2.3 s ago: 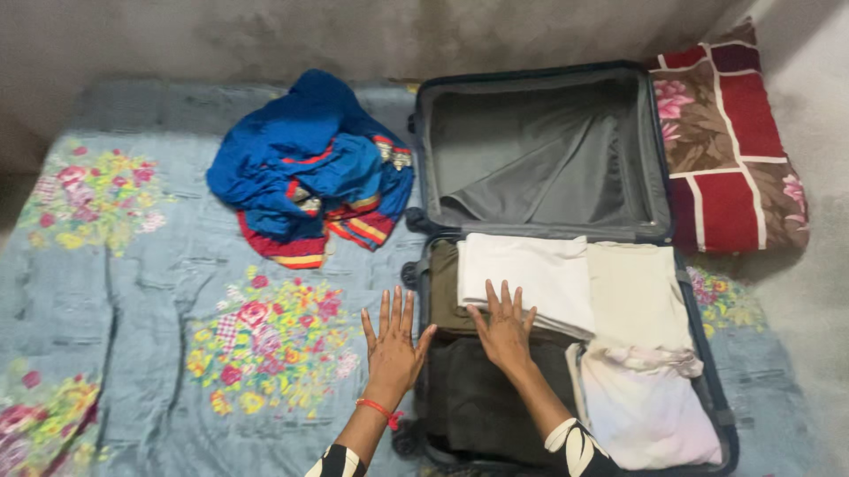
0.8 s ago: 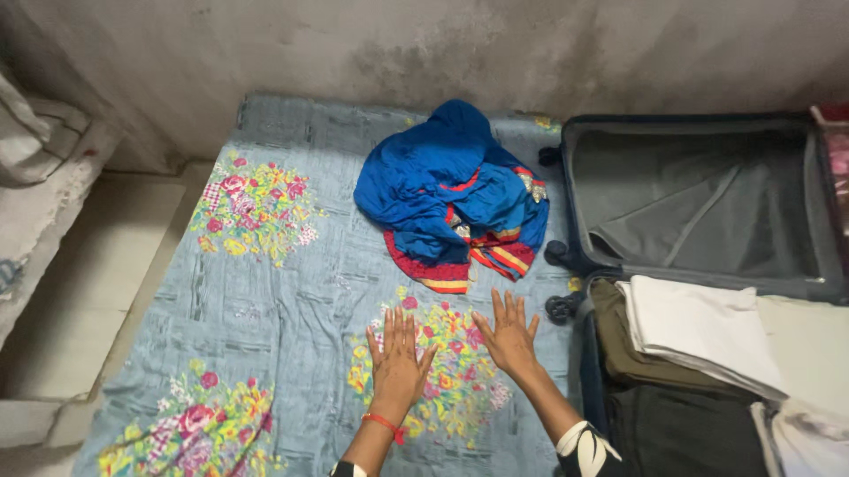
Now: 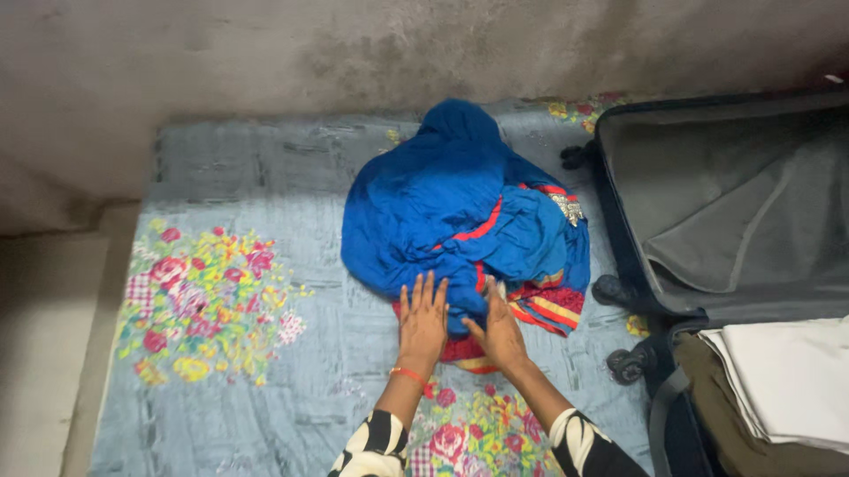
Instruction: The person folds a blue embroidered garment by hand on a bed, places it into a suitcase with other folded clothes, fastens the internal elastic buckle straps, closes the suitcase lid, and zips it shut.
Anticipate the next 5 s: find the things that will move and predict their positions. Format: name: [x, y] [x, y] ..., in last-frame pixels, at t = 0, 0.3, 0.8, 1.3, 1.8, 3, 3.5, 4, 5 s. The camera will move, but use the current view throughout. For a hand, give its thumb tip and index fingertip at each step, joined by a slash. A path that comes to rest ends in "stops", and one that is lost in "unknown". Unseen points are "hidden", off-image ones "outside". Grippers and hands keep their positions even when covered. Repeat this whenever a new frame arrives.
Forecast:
blue embroidered dress: [462, 228] [449, 223] [460, 266] [470, 384] [494, 352] outside [426, 452] [412, 376] [412, 376]
left hand: [448, 304]/[444, 276] [467, 289]/[454, 237] [414, 367]/[408, 382] outside [426, 302]/[406, 281] outside [214, 391]/[161, 384] [326, 409]/[263, 385] outside/[261, 454]
right hand: [464, 320]/[492, 279] [454, 353]/[453, 332] [499, 433]/[501, 407] [566, 466]/[561, 450] [496, 458]/[552, 382] outside [617, 409]/[644, 359] [496, 408]/[499, 365] [366, 454]/[362, 427]

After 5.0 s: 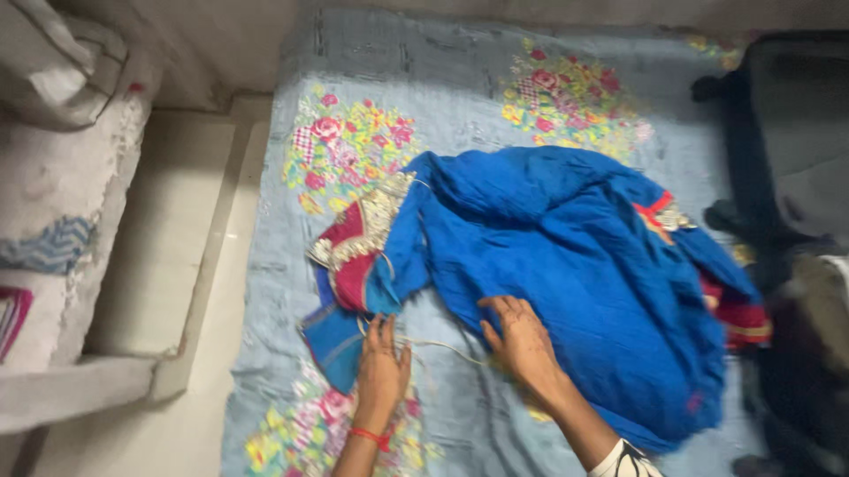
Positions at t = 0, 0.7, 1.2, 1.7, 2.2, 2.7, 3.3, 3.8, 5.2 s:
blue embroidered dress: [544, 272] [480, 216] [473, 219] [484, 239] [509, 254] [509, 254] [509, 254] [500, 254] [516, 259]
left hand: [409, 343]/[389, 309] [328, 210]/[329, 188] [357, 243]/[341, 212] [323, 320]/[340, 307] [388, 330]/[394, 298] [539, 335]/[553, 320] [698, 315]/[710, 302] [607, 268]/[625, 227] [587, 308]/[599, 265]
right hand: [485, 324]/[484, 303] [414, 189]/[417, 184] [389, 226]/[386, 216] [403, 306]/[396, 289] [447, 339]/[444, 327] [620, 391]/[619, 379] [665, 324]/[700, 315] [584, 317]/[583, 294] [619, 373]/[632, 325]

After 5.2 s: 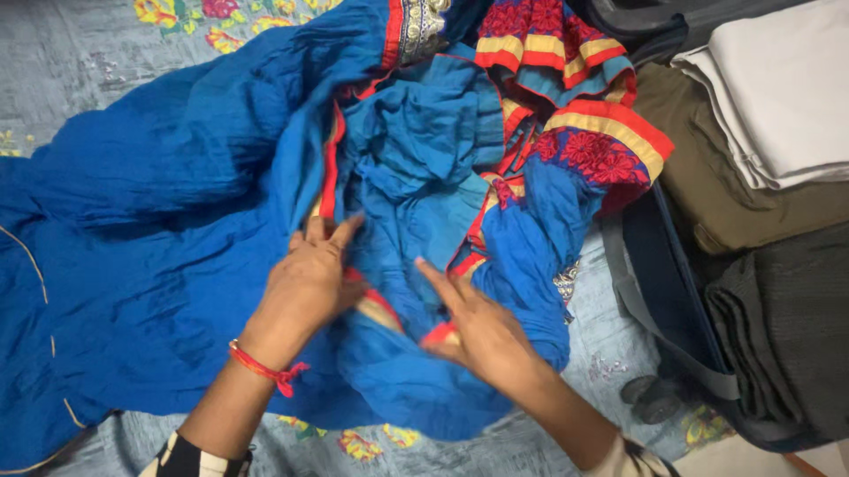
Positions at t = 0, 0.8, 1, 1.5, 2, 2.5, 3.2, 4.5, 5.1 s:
blue embroidered dress: [285, 232] [288, 233] [295, 236] [287, 245] [238, 220] [259, 208] [274, 207] [269, 213] [292, 223]
left hand: [361, 284]/[356, 212] [440, 392]/[429, 326] [411, 384]/[422, 340] [382, 448]/[377, 403] [359, 215]/[319, 166] [442, 315]/[421, 243] [355, 211]/[354, 181] [315, 176]/[330, 199] [409, 293]/[378, 301]
right hand: [435, 347]/[433, 273] [524, 287]/[542, 251] [687, 275]/[680, 267] [521, 381]/[549, 265] [474, 178]/[498, 123] [598, 221]/[593, 179] [443, 285]/[483, 234] [473, 324]/[462, 286] [549, 299]/[600, 265]

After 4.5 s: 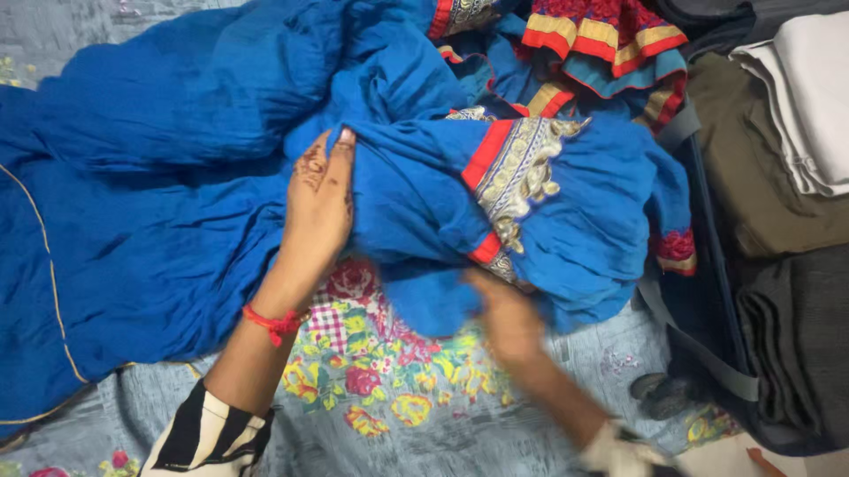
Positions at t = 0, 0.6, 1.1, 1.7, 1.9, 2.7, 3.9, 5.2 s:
blue embroidered dress: [285, 179] [307, 190] [305, 188] [301, 181] [295, 188] [273, 167] [275, 165] [189, 205]
left hand: [349, 142]/[358, 169] [433, 275]/[396, 280] [364, 305]/[347, 288] [391, 152]/[397, 147] [410, 165]/[420, 166] [483, 182]/[456, 99] [464, 193]/[473, 180] [184, 354]/[152, 317]
right hand: [485, 313]/[478, 274] [563, 295]/[621, 266] [536, 183]/[512, 182] [526, 258]/[554, 200] [583, 273]/[565, 226] [540, 97]/outside [603, 153]/[589, 54] [245, 334]/[211, 293]

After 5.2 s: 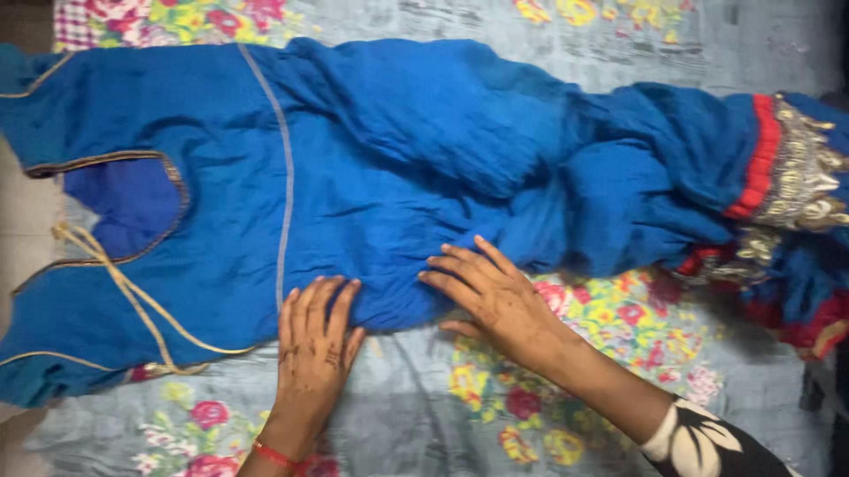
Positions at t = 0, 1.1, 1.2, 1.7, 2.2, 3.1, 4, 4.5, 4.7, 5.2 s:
blue embroidered dress: [431, 186] [419, 177] [424, 180] [442, 178] [434, 199] [365, 207] [300, 225] [329, 220] [335, 215] [326, 229]
left hand: [366, 325]/[354, 282] [416, 243]/[411, 214] [410, 231]/[402, 205] [420, 212]/[422, 176] [409, 231]/[409, 204] [136, 387]/[126, 339] [104, 381]/[120, 344] [52, 371]/[60, 341] [36, 306]/[50, 278] [14, 229]/outside
right hand: [446, 328]/[429, 279] [470, 197]/[456, 169] [481, 227]/[469, 200] [592, 181]/[598, 116] [577, 219]/[577, 204] [268, 369]/[292, 332] [265, 236]/[252, 221] [289, 329]/[313, 304] [292, 283]/[320, 271] [296, 182]/[296, 170]

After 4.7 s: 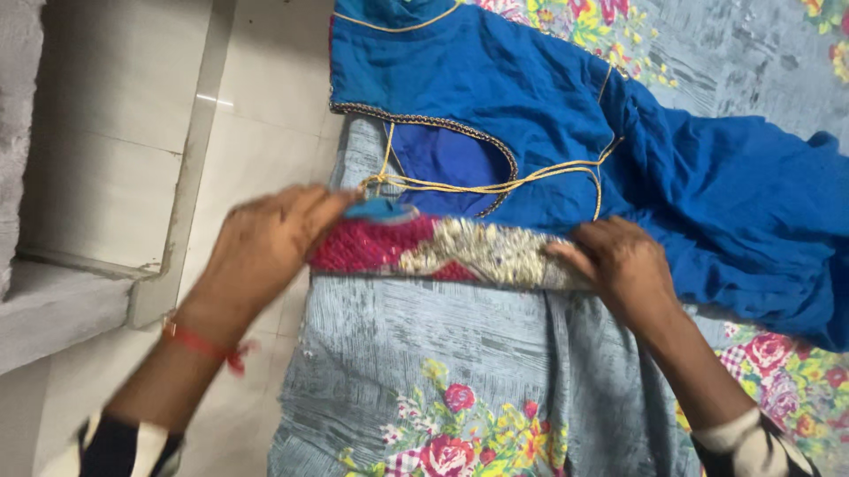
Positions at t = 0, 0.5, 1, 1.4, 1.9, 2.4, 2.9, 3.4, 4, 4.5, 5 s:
blue embroidered dress: [650, 199] [641, 210] [641, 216] [700, 199] [729, 205] [828, 229] [842, 264] outside outside outside [825, 222]
left hand: [332, 226]/[353, 198] [347, 138]/[337, 85] [406, 69]/[423, 37] [365, 131]/[381, 116] [448, 133]/[452, 99] [825, 163]/outside outside outside outside outside outside
right hand: [551, 254]/[578, 248] [617, 157]/[623, 144] [625, 126]/[624, 112] [612, 139]/[615, 135] [716, 230]/[728, 211] outside outside outside outside outside [753, 269]/[821, 246]

